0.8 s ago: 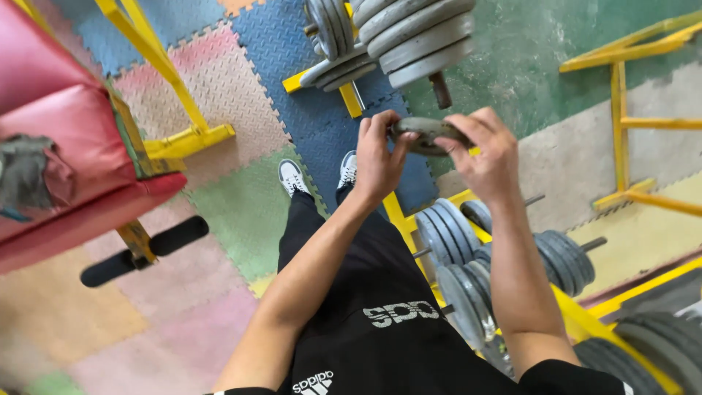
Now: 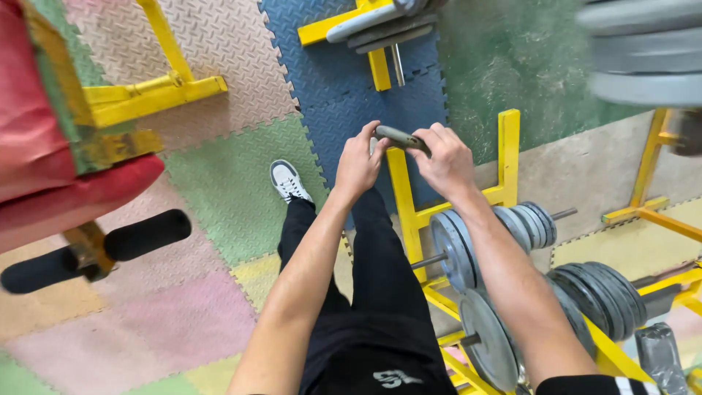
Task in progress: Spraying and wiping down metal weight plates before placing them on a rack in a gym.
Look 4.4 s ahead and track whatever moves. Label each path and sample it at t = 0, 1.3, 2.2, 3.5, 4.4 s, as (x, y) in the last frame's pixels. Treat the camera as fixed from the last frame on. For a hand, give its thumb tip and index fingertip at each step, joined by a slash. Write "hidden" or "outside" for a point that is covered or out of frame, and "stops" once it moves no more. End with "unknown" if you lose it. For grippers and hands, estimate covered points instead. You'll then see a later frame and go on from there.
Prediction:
small dark gray weight plate: (401, 138) (395, 61) (391, 53) stops
small light gray weight plate: (649, 89) (649, 89) (649, 89) (697, 131) (428, 130)
left hand: (386, 140)/(377, 123) (382, 96)/(379, 93) (424, 103)/(421, 91) (654, 136)/(625, 84) (403, 124)/(398, 117)
right hand: (409, 152)/(414, 140) (402, 64)/(401, 57) (469, 91)/(473, 89) outside (440, 141)/(446, 126)

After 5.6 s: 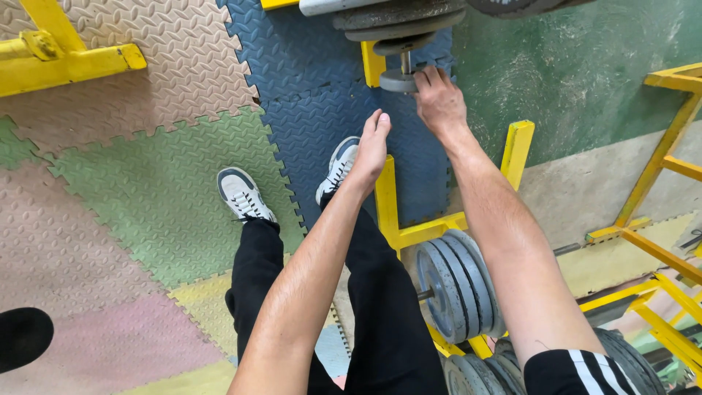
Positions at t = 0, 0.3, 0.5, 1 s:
small light gray weight plate: (404, 81) (400, 60) (402, 58) (413, 54)
left hand: (385, 116)/(381, 109) (382, 117)/(371, 107) stops
right hand: (415, 96)/(418, 76) (411, 69)/(416, 53) (420, 58)/(427, 49) (428, 71)/(450, 75)

